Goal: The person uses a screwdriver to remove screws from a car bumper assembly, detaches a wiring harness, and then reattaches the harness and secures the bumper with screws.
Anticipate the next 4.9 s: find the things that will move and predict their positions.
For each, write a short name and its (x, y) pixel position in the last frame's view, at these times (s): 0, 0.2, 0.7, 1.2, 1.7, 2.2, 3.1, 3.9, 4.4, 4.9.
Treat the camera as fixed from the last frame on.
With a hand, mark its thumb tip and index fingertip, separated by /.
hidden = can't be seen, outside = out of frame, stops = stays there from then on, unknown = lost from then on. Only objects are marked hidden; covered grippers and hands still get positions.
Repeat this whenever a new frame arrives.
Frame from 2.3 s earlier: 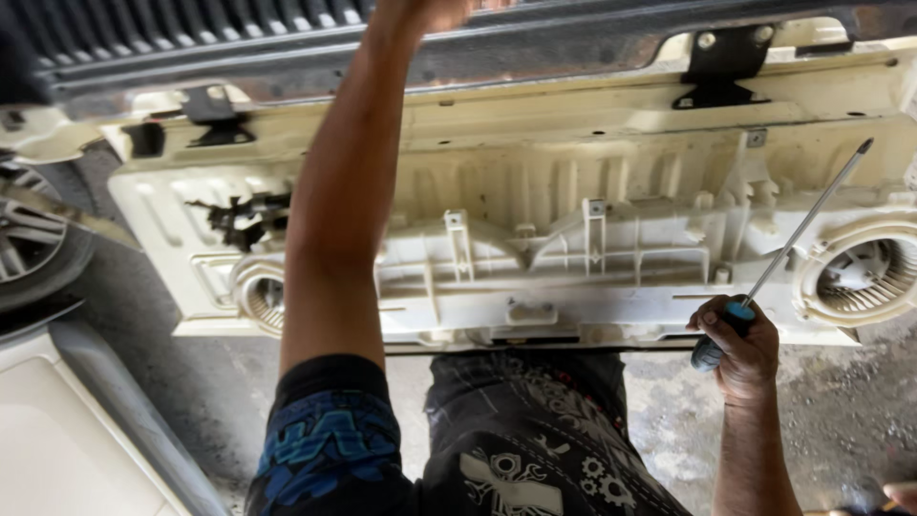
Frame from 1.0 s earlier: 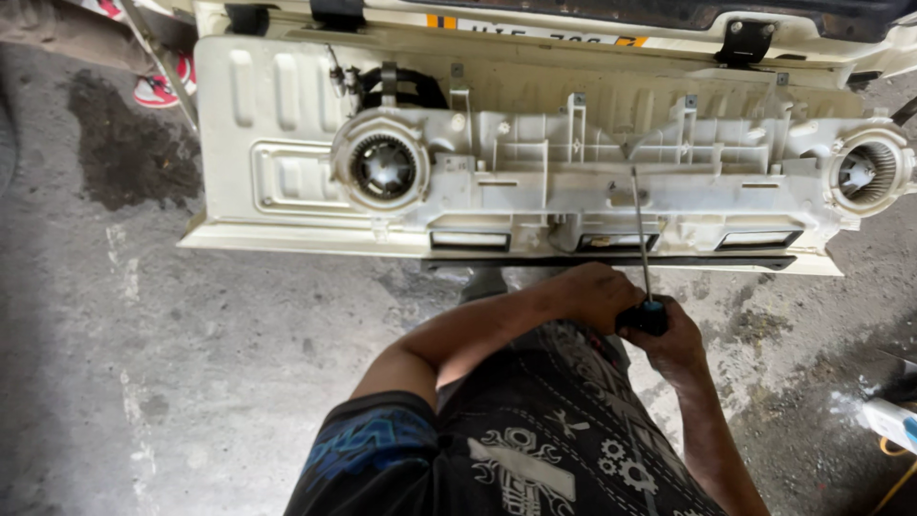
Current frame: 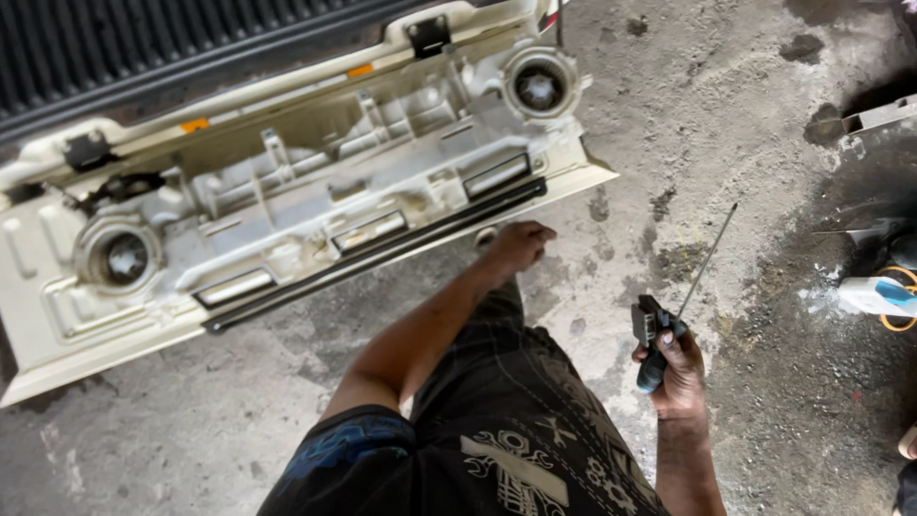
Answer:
long screwdriver with blue and black handle: (685, 304) (716, 247) (768, 91) outside outside (646, 34) (551, 34) (543, 16) (541, 27) (520, 49)
long white plastic housing with two blower fans: (332, 179) (332, 179) (339, 164) (353, 163) (375, 181) (434, 159) (421, 37) outside stops
small black electrical module: (648, 318) (676, 266) (734, 118) (716, 26) (686, 20) (670, 65) (583, 46) (577, 26) (581, 36) (550, 55)
left hand: (547, 239)/(552, 240) (561, 171)/(555, 173) (577, 94)/(571, 96) (562, 110)/(559, 115) (584, 196)/(581, 198) (591, 177)/(588, 174) (574, 126)/(569, 126) (566, 55)/(559, 56) (564, 65)/(564, 63) (578, 124)/(568, 123)
right hand: (666, 335)/(653, 304) (696, 282)/(681, 258) (761, 126)/(740, 121) (725, 22)/(705, 27) (698, 9)/(672, 20) (681, 52)/(657, 60) (588, 28)/(571, 52) (582, 7)/(567, 33) (578, 17)/(561, 43) (543, 52)/(546, 60)

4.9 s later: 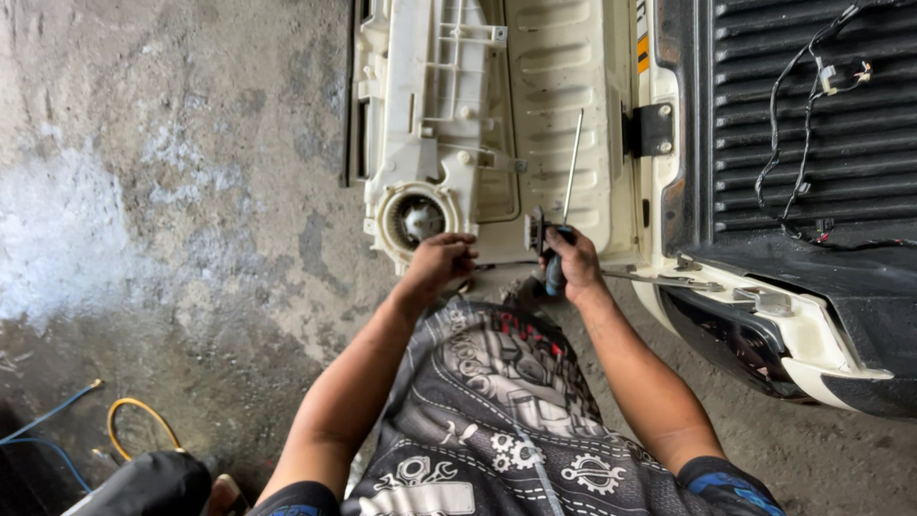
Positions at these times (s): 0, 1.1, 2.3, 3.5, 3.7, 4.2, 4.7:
long screwdriver with blue and black handle: (566, 209) (537, 99) (502, 133) (535, 156) (542, 160) (512, 150) (620, 142)
long white plastic housing with two blower fans: (437, 36) outside outside outside stops
small black electrical module: (537, 234) (507, 115) (498, 93) stops
left hand: (462, 246)/(472, 240) (409, 97)/(391, 89) (397, 98)/(373, 89) (476, 84)/(481, 87) (478, 88)/(485, 87) (424, 93)/(437, 103) (526, 105)/(535, 108)
right hand: (549, 231)/(548, 237) (512, 119)/(520, 130) (494, 89)/(494, 110) (540, 178)/(545, 153) (553, 191)/(554, 162) (536, 181)/(525, 146) (649, 154)/(637, 149)

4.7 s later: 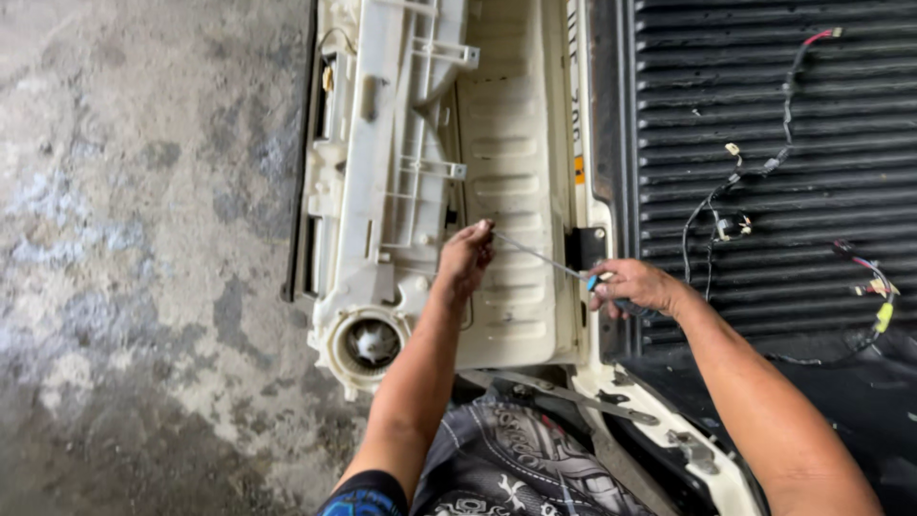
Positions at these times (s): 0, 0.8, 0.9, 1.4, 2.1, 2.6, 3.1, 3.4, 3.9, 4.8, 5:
long screwdriver with blue and black handle: (570, 272) (539, 233) (538, 233) (536, 228) (535, 215) stops
left hand: (482, 223)/(490, 226) (461, 206)/(462, 193) (462, 207)/(462, 194) (491, 211)/(500, 209) (486, 202)/(497, 207) (483, 197)/(493, 208) (398, 200)/(354, 198) (391, 203)/(353, 216) stops
right hand: (596, 289)/(584, 278) (559, 247)/(561, 232) (559, 248)/(560, 232) (562, 232)/(556, 215) (603, 207)/(595, 229) (600, 195)/(592, 195) (598, 196)/(591, 187) (600, 188)/(590, 189) (595, 194)/(585, 196) (594, 193)/(581, 209) (592, 192)/(584, 198)

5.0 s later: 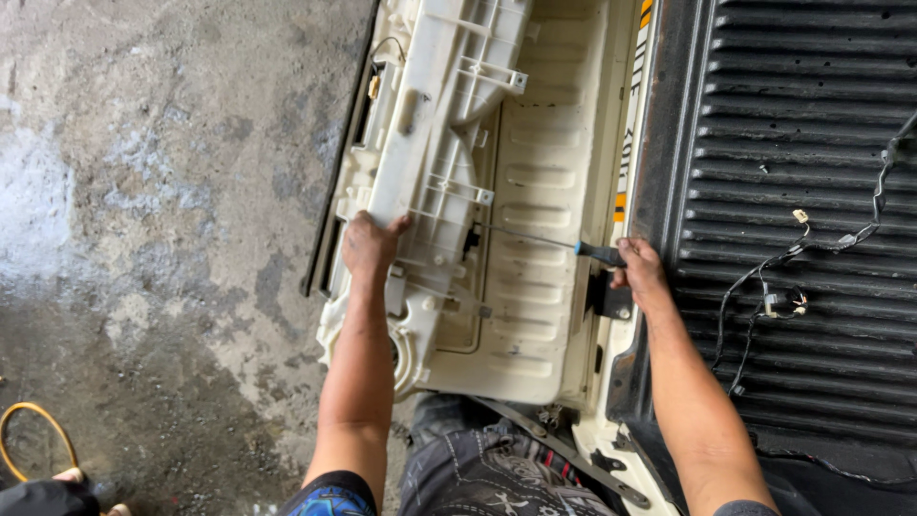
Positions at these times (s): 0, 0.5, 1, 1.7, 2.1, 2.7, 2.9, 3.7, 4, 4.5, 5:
long screwdriver with blue and black handle: (560, 244) (560, 246) (561, 247) (603, 285) (598, 296) (587, 300) (564, 297) (552, 287) (554, 276) stops
left hand: (408, 219)/(370, 226) (408, 219)/(371, 227) (403, 217)/(370, 218) (504, 262)/(512, 264) (495, 262)/(508, 269) (494, 273)/(504, 273) (479, 266)/(488, 264) (511, 272)/(516, 269) (507, 263)/(510, 270) (498, 264)/(498, 257) (492, 265)/(491, 258)
right hand: (623, 237)/(615, 240) (623, 246)/(616, 245) (612, 249)/(611, 260) (672, 285)/(665, 295) (661, 300)/(658, 309) (644, 305)/(640, 308) (614, 311)/(616, 306) (613, 296)/(609, 290) (603, 302)/(604, 293) (618, 296)/(618, 288) (613, 295)/(614, 285)

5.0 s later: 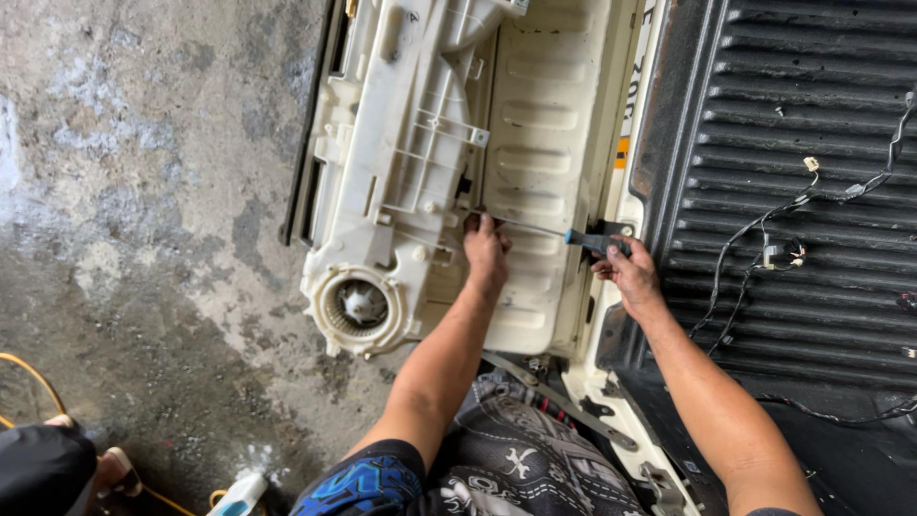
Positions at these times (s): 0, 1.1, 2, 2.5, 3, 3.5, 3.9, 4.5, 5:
left hand: (485, 215)/(484, 208) (496, 216)/(503, 216) (355, 168)/(317, 171) (356, 169)/(333, 179) (354, 169)/(329, 181) (356, 170)/(330, 179) (357, 171)/(328, 177) (357, 171)/(345, 188) (357, 171)/(346, 189)
right hand: (611, 247)/(611, 237) (616, 247)/(598, 280) (597, 248)/(599, 233) (604, 239)/(591, 251) (606, 240)/(603, 230) (604, 233)/(591, 246) (605, 241)/(598, 235) (607, 235)/(594, 239) (600, 241)/(591, 244)

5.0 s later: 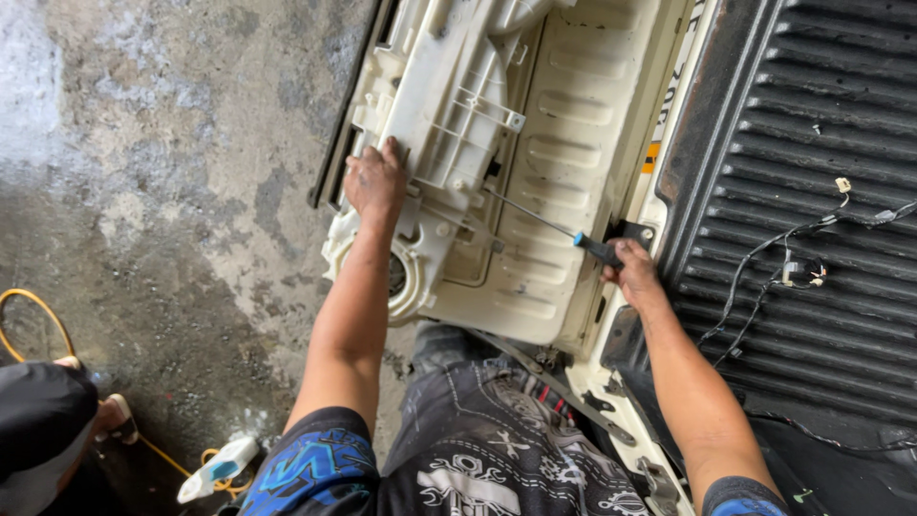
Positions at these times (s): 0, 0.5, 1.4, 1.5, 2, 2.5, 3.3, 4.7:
long screwdriver with blue and black handle: (560, 229) (561, 230) (565, 220) (564, 223) (566, 222) (568, 218) (546, 200) (620, 203)
long white plastic housing with two blower fans: (463, 50) (462, 55) (458, 79) (458, 73) (464, 46) (467, 40) (458, 85) (458, 85)
left hand: (390, 141)/(376, 158) (389, 140)/(375, 159) (389, 137)/(376, 157) (389, 137)/(375, 156) (390, 138)/(375, 157) (388, 137)/(374, 154) (332, 203)/(325, 217) (412, 254)/(417, 259)
right hand: (619, 239)/(609, 242) (622, 236)/(607, 252) (625, 225)/(623, 228) (626, 226)/(618, 239) (631, 231)/(619, 238) (628, 228)/(623, 228) (529, 253)/(530, 249) (565, 258)/(580, 258)

